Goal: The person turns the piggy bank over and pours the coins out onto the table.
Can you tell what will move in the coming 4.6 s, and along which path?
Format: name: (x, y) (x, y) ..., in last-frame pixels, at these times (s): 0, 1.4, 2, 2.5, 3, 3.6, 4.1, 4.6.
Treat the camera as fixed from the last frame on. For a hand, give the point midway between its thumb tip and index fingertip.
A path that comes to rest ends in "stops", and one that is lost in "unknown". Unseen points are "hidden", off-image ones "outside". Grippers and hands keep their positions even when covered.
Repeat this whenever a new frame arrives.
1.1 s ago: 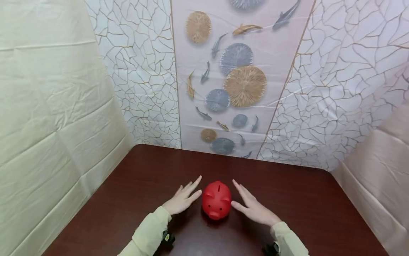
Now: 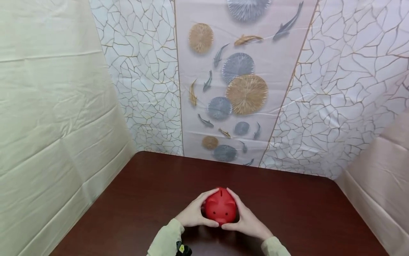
red piggy bank: (220, 207) (221, 194) (222, 196) (221, 196) (219, 188) (223, 188) (223, 191) (225, 188)
left hand: (222, 203) (222, 190) (223, 188) (222, 186) (217, 180) (218, 181) (223, 187) (220, 182)
right hand: (227, 204) (231, 193) (228, 197) (224, 198) (233, 188) (237, 187) (232, 191) (236, 186)

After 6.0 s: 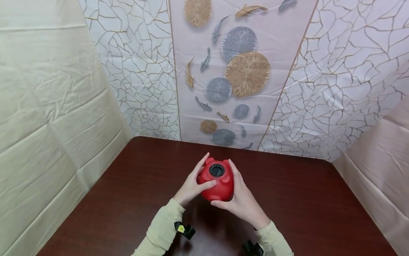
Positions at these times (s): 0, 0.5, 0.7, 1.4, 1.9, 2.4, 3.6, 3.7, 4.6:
red piggy bank: (216, 181) (218, 179) (217, 180) (218, 181) (217, 180) (217, 184) (221, 190) (221, 190) (220, 194)
black round stopper: (217, 170) (218, 170) (218, 170) (222, 174) (221, 174) (222, 177) (225, 182) stops
left hand: (217, 167) (221, 171) (222, 172) (227, 176) (226, 176) (226, 178) (230, 182) (231, 182) (230, 186)

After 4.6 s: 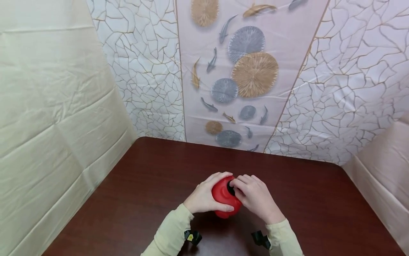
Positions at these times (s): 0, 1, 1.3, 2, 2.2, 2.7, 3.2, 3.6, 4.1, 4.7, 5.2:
red piggy bank: (226, 197) (227, 195) (226, 195) (223, 191) (221, 187) stops
black round stopper: (231, 188) (241, 186) (248, 184) (269, 186) (276, 185) (292, 188) (287, 199) (278, 214) (279, 218) (283, 218) (283, 218)
left hand: (236, 189) (235, 187) (234, 186) (229, 181) (226, 177) (225, 175) stops
right hand: (237, 186) (247, 183) (254, 182) (275, 184) (282, 184) (297, 186) (292, 197) (284, 210) (283, 217) (269, 196) (235, 177)

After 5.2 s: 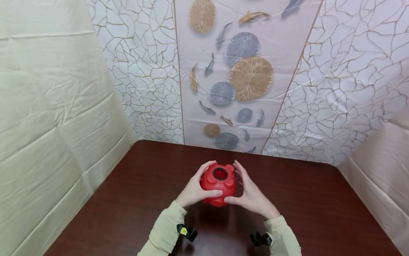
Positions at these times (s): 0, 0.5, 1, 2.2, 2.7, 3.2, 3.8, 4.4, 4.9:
red piggy bank: (219, 184) (224, 180) (224, 170) (221, 176) (222, 188) (223, 184) (227, 174) (225, 176) (225, 177)
left hand: (221, 175) (221, 172) (220, 170) (223, 175) (228, 188) (227, 183) (224, 174) (224, 177) (225, 179)
right hand: (233, 177) (233, 176) (238, 169) (236, 175) (226, 186) (226, 184) (233, 177) (231, 180) (231, 181)

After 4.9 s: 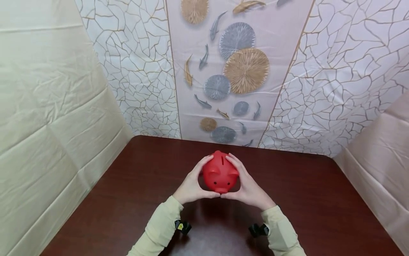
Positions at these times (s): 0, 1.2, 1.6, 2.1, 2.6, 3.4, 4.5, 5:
red piggy bank: (220, 172) (224, 169) (223, 173) (222, 177) (225, 179) (227, 170) (230, 166) (227, 169)
right hand: (227, 175) (234, 175) (232, 177) (232, 172) (235, 170) (236, 172) stops

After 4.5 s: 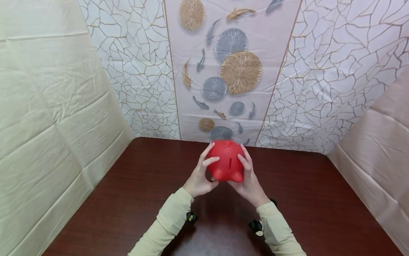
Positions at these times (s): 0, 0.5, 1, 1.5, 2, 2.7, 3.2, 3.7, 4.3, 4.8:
red piggy bank: (226, 161) (224, 164) (221, 169) (223, 170) (223, 164) (224, 157) (224, 159) (224, 163) (220, 171) (222, 166)
left hand: (224, 168) (222, 167) (220, 162) (221, 159) (223, 165) (220, 160) (220, 162) (221, 163) (218, 161) (219, 159)

